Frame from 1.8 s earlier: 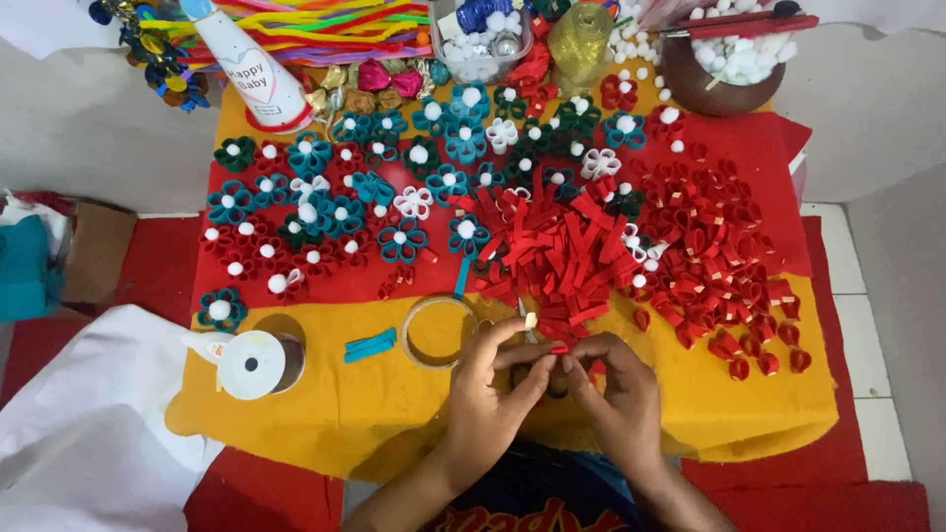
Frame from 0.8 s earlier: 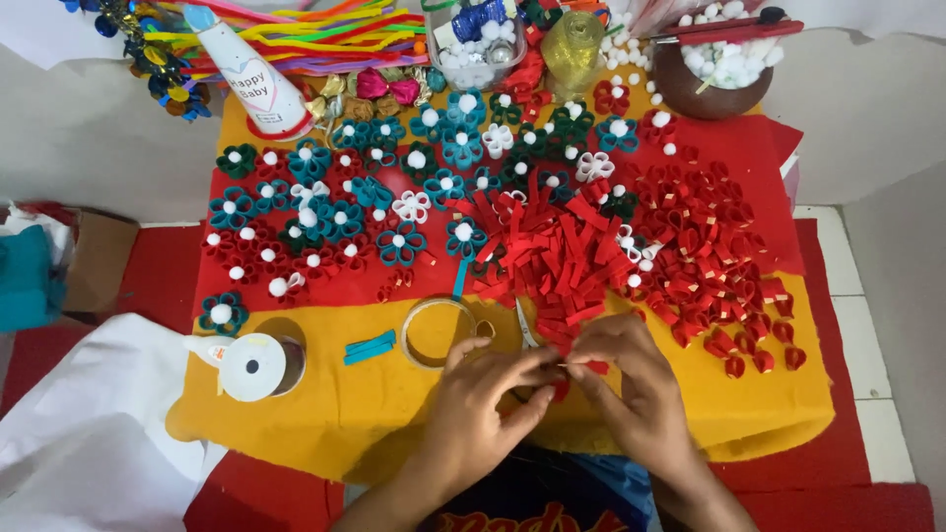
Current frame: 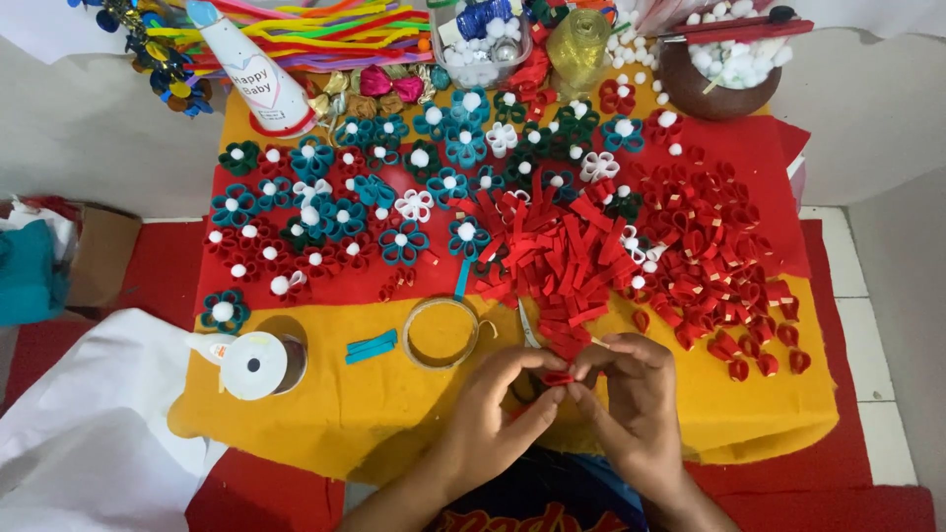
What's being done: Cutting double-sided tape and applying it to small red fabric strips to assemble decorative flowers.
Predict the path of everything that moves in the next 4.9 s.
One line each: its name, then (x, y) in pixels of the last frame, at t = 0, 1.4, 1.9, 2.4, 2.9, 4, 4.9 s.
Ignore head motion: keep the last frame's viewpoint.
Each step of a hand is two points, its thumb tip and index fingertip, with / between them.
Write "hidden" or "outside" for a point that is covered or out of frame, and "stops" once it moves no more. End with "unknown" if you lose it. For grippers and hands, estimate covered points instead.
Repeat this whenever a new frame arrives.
small red fabric strip: (559, 378) (557, 387) (568, 397) (568, 400) (555, 401) (564, 391) hidden
left hand: (557, 393)/(559, 367) (560, 395)/(560, 388) (573, 403)/(570, 391) (570, 402)/(571, 399) (555, 406)/(552, 390) (548, 386)/(550, 378) (509, 379)/(520, 374)
right hand: (576, 387)/(607, 345) (573, 394)/(579, 380) (586, 405)/(594, 397) (584, 407)/(585, 389) (568, 410)/(568, 396) (581, 405)/(583, 393) (675, 348)/(679, 348)

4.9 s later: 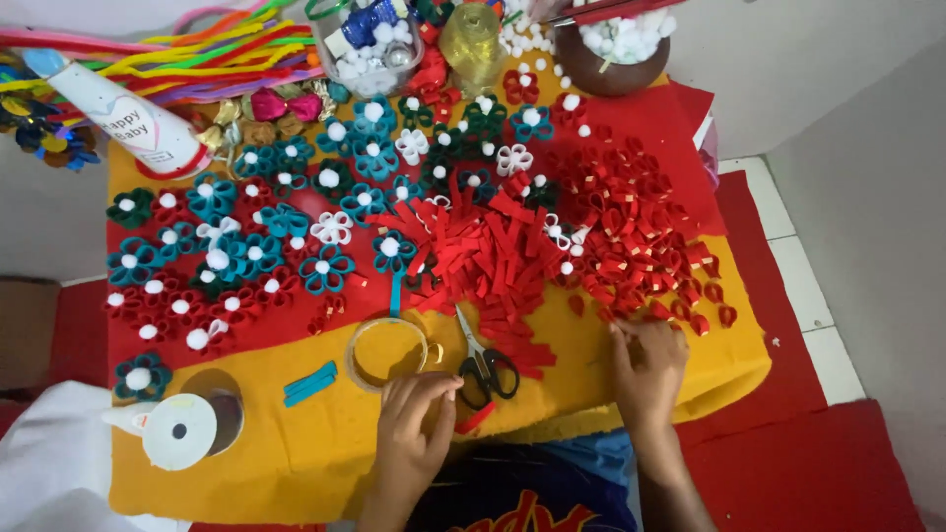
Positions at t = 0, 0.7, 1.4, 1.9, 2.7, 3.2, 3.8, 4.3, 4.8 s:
black-handled scissors: (477, 355) (477, 355) (477, 355) (477, 355) (485, 365) (529, 376) (526, 387) (534, 384) (531, 406)
roll of double-sided tape: (387, 353) (387, 353) (387, 353) (387, 353) (392, 353) (434, 390) (439, 399) (454, 412) (449, 432)
small red fabric strip: (475, 418) (474, 419) (491, 392) hidden hidden hidden hidden hidden hidden
left hand: (450, 394)/(461, 386) (480, 441)/(469, 406) (473, 395)/(482, 387) (469, 334)/(452, 298) (421, 373)/(409, 323) (455, 416)/(457, 362) (459, 415)/(449, 357) (470, 441)/(468, 384) (461, 466)/(471, 404)
right hand: (613, 327)/(616, 327) (595, 343)/(602, 341) (623, 338)/(606, 340) (523, 358)/(519, 353) (498, 388)/(513, 368) (551, 426)/(550, 353) (555, 421)/(566, 356) (567, 411)/(551, 370) (553, 436)/(536, 407)

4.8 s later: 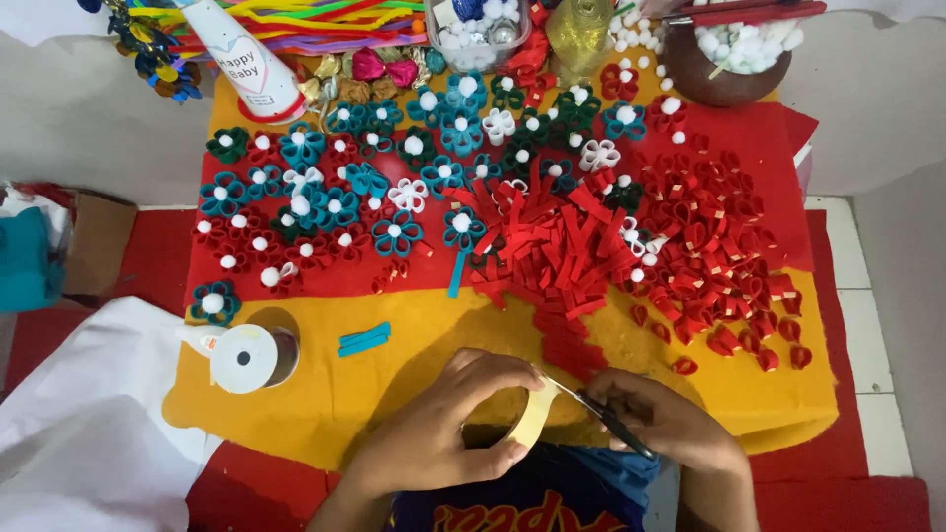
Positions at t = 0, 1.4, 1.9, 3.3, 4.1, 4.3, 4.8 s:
black-handled scissors: (590, 405) (603, 416) (604, 423) (606, 422) (601, 413) (607, 400) (564, 382)
roll of double-sided tape: (506, 412) (518, 429) (519, 427) (520, 426) (512, 421) (489, 391) hidden
small piece of tape: hidden hidden hidden hidden (555, 371) (584, 355) (526, 379)
left hand: (524, 447)/(540, 389) (536, 474)/(549, 405) (537, 468)/(550, 404) (536, 471)/(551, 402) (532, 461)/(544, 394) (518, 417)/(507, 364) (508, 382)/(522, 371)
right hand: (601, 439)/(584, 407) (622, 448)/(596, 408) (619, 455)/(590, 418) (612, 450)/(590, 420) (599, 431)/(596, 417) (621, 442)/(586, 406) (585, 411)/(584, 361)

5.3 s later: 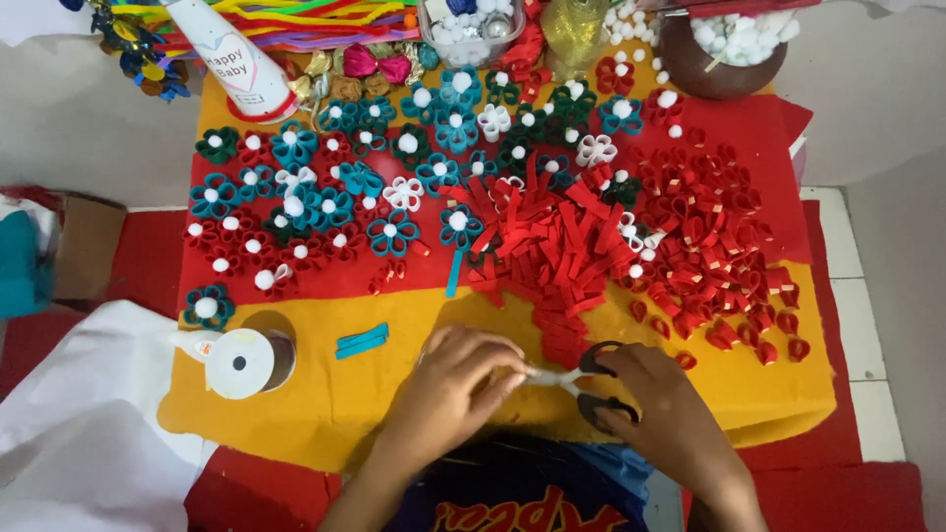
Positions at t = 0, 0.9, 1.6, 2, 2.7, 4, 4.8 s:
black-handled scissors: (572, 381) (633, 344) stops
small piece of tape: (528, 371) hidden hidden hidden (516, 186) (519, 188) hidden
left hand: (523, 378)/(523, 368) (430, 321)/(419, 290) (515, 228)/(522, 200) (516, 222)/(518, 190) (517, 222)/(507, 181) (524, 229)/(510, 187) (538, 246)/(531, 200)
right hand: (590, 408)/(586, 364) (558, 366)/(573, 347) (560, 237)/(546, 221) (534, 237)/(524, 222) (536, 234)/(536, 231) (536, 233)/(535, 236) (559, 213)/(556, 211)

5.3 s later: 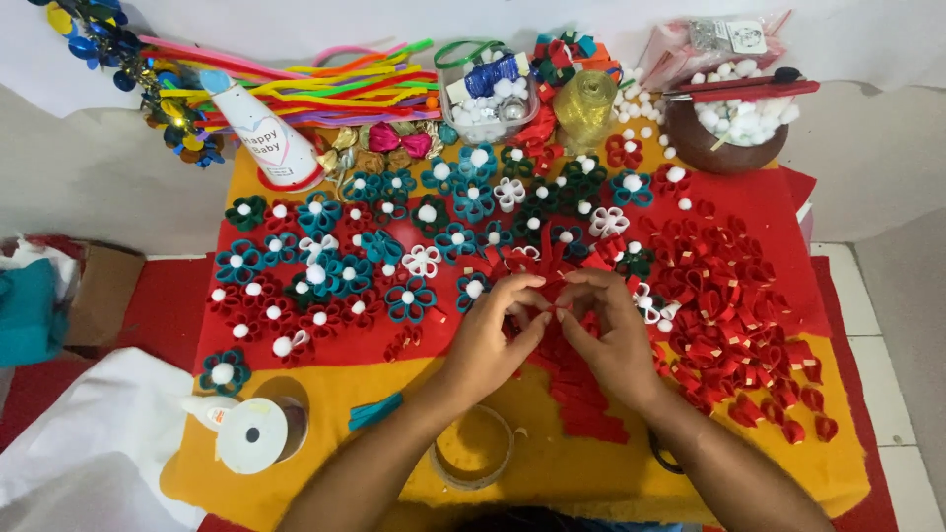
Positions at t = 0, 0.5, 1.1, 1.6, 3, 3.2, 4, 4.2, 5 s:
right hand: (561, 317)/(572, 277) (563, 317)/(584, 283) (560, 314)/(561, 310) (560, 316)/(561, 311) (560, 308)/(567, 303) (560, 307)/(565, 303) (557, 308)/(553, 298) (555, 309)/(554, 299) (559, 307)/(560, 288)

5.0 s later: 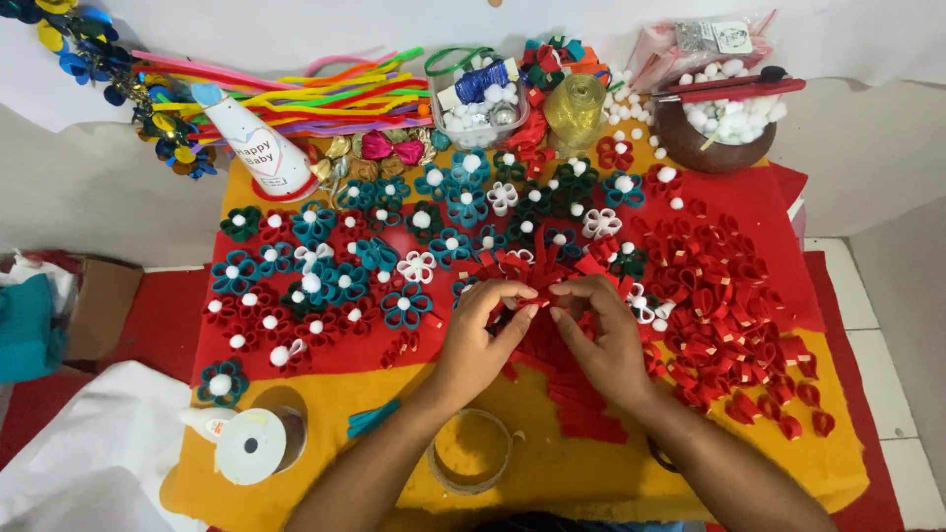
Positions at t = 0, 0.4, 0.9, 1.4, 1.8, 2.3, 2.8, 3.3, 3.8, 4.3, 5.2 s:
black-handled scissors: (659, 451) (659, 451) (659, 451) (659, 451) (659, 451) (669, 437) (660, 452) (620, 498) (618, 508) (621, 521) (621, 522)
roll of double-sided tape: (471, 451) (471, 451) (471, 451) (471, 451) (475, 457) (480, 451) (519, 490) (523, 507) stops
small red fabric strip: (540, 301) (543, 297) (546, 298) (715, 288) hidden hidden hidden hidden hidden hidden hidden
left hand: (534, 311)/(533, 297) (527, 303)/(523, 288) (525, 303)/(524, 291) (524, 311)/(529, 296) (492, 451)/(493, 419) (504, 497)/(478, 418) outside/(513, 435) outside/(516, 452) outside/(519, 457) stops
right hand: (554, 310)/(553, 290) (560, 306)/(562, 300) (561, 305)/(564, 301) (722, 289)/(730, 288) (777, 362)/(779, 364) (654, 454)/(681, 422) (668, 470)/(674, 438) outside/(627, 457) outside/(611, 489) outside/(611, 504) outside/(611, 507)

